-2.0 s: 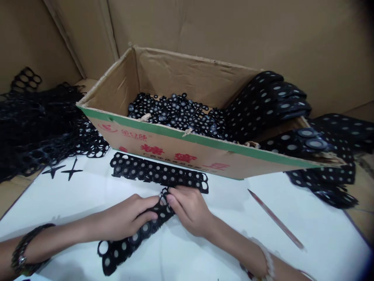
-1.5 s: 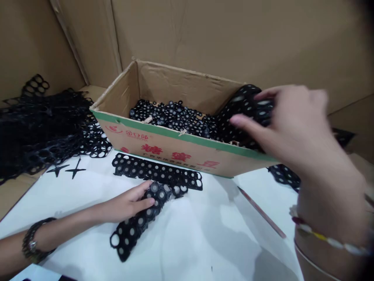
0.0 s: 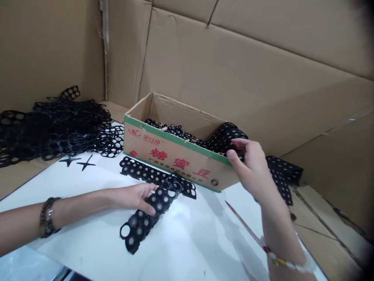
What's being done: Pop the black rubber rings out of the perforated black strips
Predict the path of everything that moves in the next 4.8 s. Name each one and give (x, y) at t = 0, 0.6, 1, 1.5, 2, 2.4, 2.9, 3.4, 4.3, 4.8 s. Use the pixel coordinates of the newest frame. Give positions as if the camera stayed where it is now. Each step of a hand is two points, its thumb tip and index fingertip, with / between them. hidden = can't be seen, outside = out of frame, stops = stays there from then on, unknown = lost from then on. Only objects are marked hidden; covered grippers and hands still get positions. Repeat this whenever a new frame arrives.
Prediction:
perforated black rubber strip: (151, 212) (152, 209) (150, 220) (152, 215) (152, 222) (153, 217) (155, 215) (159, 206) (157, 212) (159, 203)
left hand: (158, 219)/(166, 202) (163, 203)/(160, 207) (162, 224)/(162, 215) (161, 218)/(158, 212) (163, 226)/(164, 231) (162, 226)/(166, 226) (164, 219)/(162, 220) (167, 205)/(156, 210) (168, 207)/(161, 217) (163, 197)/(159, 203)
right hand: (227, 150)/(231, 142) (165, 211)/(178, 214) (159, 209)/(174, 208) (161, 207)/(177, 211) (172, 206)/(167, 223) (226, 127)/(232, 135) (202, 208)/(208, 216) (255, 133)/(255, 146) (167, 196)/(163, 214) (245, 145)/(246, 147)

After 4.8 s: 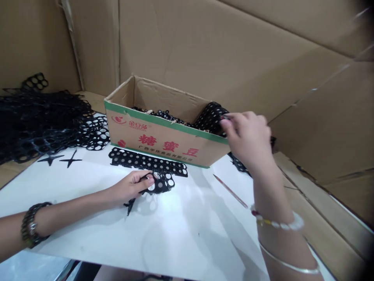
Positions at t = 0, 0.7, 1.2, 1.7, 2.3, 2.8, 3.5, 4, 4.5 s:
perforated black rubber strip: (153, 184) (153, 185) (148, 187) (153, 192) (155, 180) (160, 189) (150, 178) (156, 179) (157, 186)
left hand: (157, 178)/(154, 185) (158, 182)/(160, 189) (152, 182)/(157, 175) (155, 193)/(162, 181) (155, 173)/(156, 178) (160, 185)/(156, 192) (152, 174)/(147, 176) (156, 181)/(149, 184) (158, 182)/(159, 189)
right hand: (228, 118)/(229, 121) (168, 181)/(165, 192) (214, 115)/(220, 116) (152, 183)/(163, 185) (169, 168)/(172, 180) (256, 108)/(236, 127) (148, 185)/(161, 184) (162, 200)/(158, 205) unknown

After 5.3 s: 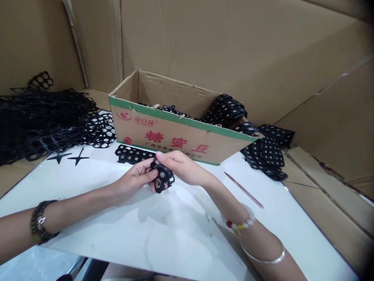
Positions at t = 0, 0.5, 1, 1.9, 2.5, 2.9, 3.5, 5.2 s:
perforated black rubber strip: (162, 176) (167, 170) (162, 177) (158, 175) (154, 175) (158, 184) (150, 193) (156, 184)
left hand: (162, 170)/(165, 169) (162, 168)/(164, 175) (158, 172)/(158, 182) (156, 172)/(160, 170) (145, 182)/(152, 169) (148, 187)/(160, 177) (153, 189)/(162, 185) (148, 187)/(159, 178)
right hand: (159, 150)/(156, 178) (179, 141)/(194, 163) (214, 116)/(219, 127) (149, 167)/(157, 178) (200, 120)/(198, 146) (237, 117)/(238, 129) (149, 177)/(160, 185) unknown

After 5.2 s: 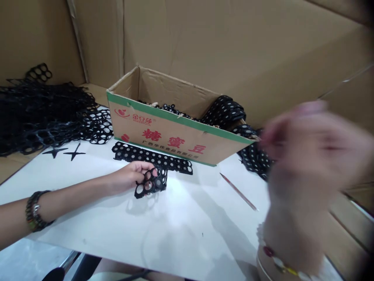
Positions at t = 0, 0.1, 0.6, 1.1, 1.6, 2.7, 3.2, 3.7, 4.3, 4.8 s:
perforated black rubber strip: (151, 182) (151, 182) (166, 170) (160, 183) (151, 181) hidden hidden hidden hidden hidden
perforated black rubber strip: (153, 158) (153, 158) (153, 158) (153, 158) (153, 158) (153, 158) (155, 158) (153, 177) (126, 187) (139, 186)
left hand: (143, 184)/(154, 177) (144, 184)/(155, 177) (155, 175)/(150, 173) (146, 176)/(144, 169) (143, 172)/(147, 164) (102, 126)/(108, 113) (130, 159)/(129, 150) (136, 183)/(134, 175) (152, 189)/(144, 177) (173, 177)/(171, 176)

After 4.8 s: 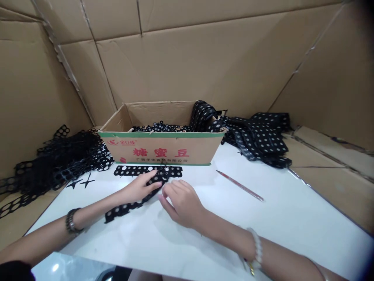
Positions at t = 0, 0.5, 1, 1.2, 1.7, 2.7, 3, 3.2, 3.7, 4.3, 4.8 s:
perforated black rubber strip: (137, 199) (142, 203) (148, 202) (146, 203) (149, 201) (155, 195) (155, 195) (155, 195) (158, 195) (153, 188) (157, 190)
left hand: (161, 184)/(160, 184) (168, 187)/(167, 182) (169, 186)/(164, 189) (169, 182)/(163, 188) (160, 176)/(164, 172) (163, 177)/(159, 188) (164, 183)/(160, 189) (159, 185)/(159, 187) (161, 178)/(162, 183) (156, 173)/(158, 173) (160, 182)/(160, 185)
right hand: (163, 195)/(166, 199) (166, 177)/(168, 186) (302, 78)/(249, 78) (195, 116)/(208, 120) (152, 164)/(168, 170) unknown

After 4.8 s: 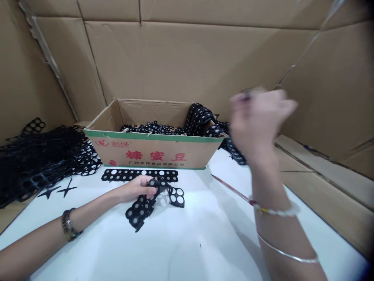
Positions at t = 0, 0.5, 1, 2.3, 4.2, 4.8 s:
perforated black rubber strip: (152, 197) (153, 198) (148, 199) (150, 193) (154, 189) (155, 192)
left hand: (159, 191)/(157, 192) (158, 188)/(160, 193) (158, 187)/(153, 192) (158, 186)/(151, 194) (157, 182)/(160, 185) (157, 180)/(162, 185)

